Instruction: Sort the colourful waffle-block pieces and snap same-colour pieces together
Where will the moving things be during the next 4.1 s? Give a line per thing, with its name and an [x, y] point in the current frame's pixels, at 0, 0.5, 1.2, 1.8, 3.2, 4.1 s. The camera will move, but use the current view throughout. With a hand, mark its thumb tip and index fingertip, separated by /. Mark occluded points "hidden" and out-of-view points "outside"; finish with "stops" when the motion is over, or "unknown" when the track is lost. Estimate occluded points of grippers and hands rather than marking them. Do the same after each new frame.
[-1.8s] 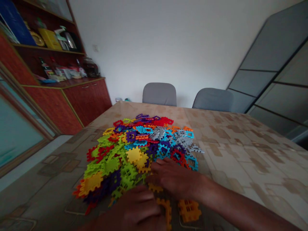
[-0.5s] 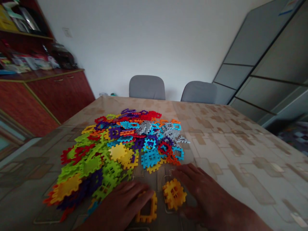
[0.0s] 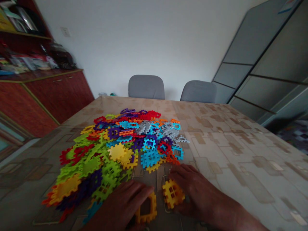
yellow open-frame waffle pieces: [146, 207] [146, 207] [146, 207] [154, 201] [224, 159] [226, 160]
yellow window waffle piece stack: [173, 196] [173, 196] [172, 196] [184, 191] [237, 158] [239, 159]
yellow window waffle piece: [173, 192] [172, 193] [171, 192] [183, 187] [236, 155] [239, 156]
left hand: [140, 223]/[153, 191] [138, 225]/[154, 188] [134, 222]/[152, 189] [138, 214]/[159, 184] [224, 163]/[221, 154] [229, 165]/[223, 157]
right hand: [176, 214]/[167, 183] [174, 218]/[164, 185] [172, 218]/[162, 178] [186, 205]/[171, 174] [235, 165]/[224, 152] [236, 168]/[225, 153]

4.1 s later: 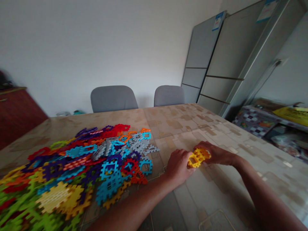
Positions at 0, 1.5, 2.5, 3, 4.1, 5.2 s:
blue solid waffle piece: hidden hidden outside outside outside [102, 217]
green window waffle piece: hidden hidden hidden outside outside [93, 221]
left hand: [197, 164]/[193, 157] [196, 162]/[191, 155] [68, 178]/[84, 168] outside outside/[57, 214] outside/[60, 205]
right hand: [204, 164]/[194, 152] [201, 163]/[193, 152] [168, 182]/[157, 178] outside [114, 199]/[103, 192] outside/[91, 212]

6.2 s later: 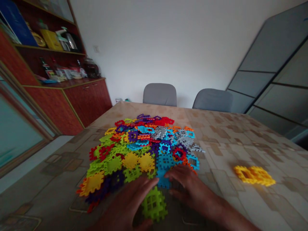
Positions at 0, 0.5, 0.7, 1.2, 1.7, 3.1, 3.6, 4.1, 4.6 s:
blue solid waffle piece: [164, 180] [161, 176] [163, 169] [167, 162] stops
green window waffle piece: [154, 203] [157, 208] [157, 207] [157, 207] [157, 207] [154, 207] [154, 209] [157, 203] [157, 203]
left hand: [140, 214]/[155, 180] [157, 218]/[161, 189] [134, 181]/[138, 174] [130, 173]/[135, 173] [150, 209]/[157, 204] [143, 220]/[159, 184] outside/[157, 186] [139, 220]/[158, 186] [142, 221]/[156, 186]
right hand: [172, 193]/[165, 183] [171, 189]/[164, 189] [168, 185]/[166, 186] [173, 174]/[167, 177] [168, 192]/[163, 188] [165, 229]/[154, 186] outside/[155, 185] [169, 220]/[160, 189] [166, 227]/[156, 189]

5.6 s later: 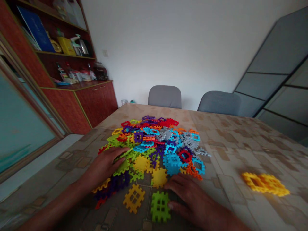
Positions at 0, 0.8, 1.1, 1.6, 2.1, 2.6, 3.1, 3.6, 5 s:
green open-frame waffle piece: hidden hidden [140, 157] [146, 165] [166, 196] [188, 205] [187, 209] stops
green window waffle piece: hidden hidden hidden hidden hidden hidden [153, 149] [152, 150] [161, 208]
left hand: [126, 157]/[130, 149] [136, 156]/[140, 148] [136, 157]/[142, 150] [142, 161]/[147, 152] [159, 188]/[167, 188] [129, 164]/[135, 163] [148, 152]/[154, 153] [148, 151]/[156, 145] [162, 217]/[170, 194]
right hand: [168, 206]/[162, 193] [169, 203]/[162, 193] [170, 202]/[161, 193] [171, 193]/[166, 186] [172, 207]/[172, 193] [185, 204]/[192, 199] [191, 199]/[196, 204] stops

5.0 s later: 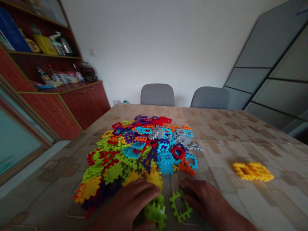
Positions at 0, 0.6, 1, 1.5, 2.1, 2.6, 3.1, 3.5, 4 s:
yellow solid waffle piece: [154, 180] [154, 180] [154, 180] [154, 180] [154, 180] [154, 180] [154, 180] [154, 180] [159, 186]
left hand: [156, 217]/[163, 193] [161, 228]/[169, 209] [151, 222]/[165, 190] outside/[164, 194] [142, 187]/[150, 178] [137, 172]/[146, 164] [140, 169]/[152, 155] [143, 169]/[144, 175] [143, 174]/[152, 169]
right hand: [187, 196]/[188, 199] [188, 197]/[187, 200] [187, 198]/[185, 198] [190, 220]/[176, 194] [184, 206]/[177, 192] [187, 198]/[178, 194] [187, 200]/[177, 192] [187, 198]/[178, 194] [167, 194]/[163, 193]

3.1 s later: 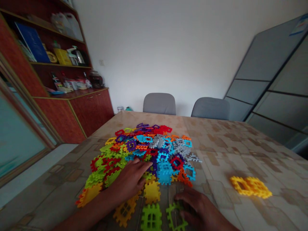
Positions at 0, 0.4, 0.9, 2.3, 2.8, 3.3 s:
yellow solid waffle piece: [152, 192] [152, 192] [157, 196] [160, 188] stops
left hand: [139, 178]/[151, 164] [142, 178]/[142, 184] [142, 183]/[151, 178] outside/[166, 204] [138, 183]/[145, 172] [142, 190]/[150, 180]
right hand: [184, 213]/[175, 204] [183, 211]/[175, 206] [164, 206]/[160, 204] [176, 191]/[169, 193] outside/[148, 208] [145, 220]/[147, 210]

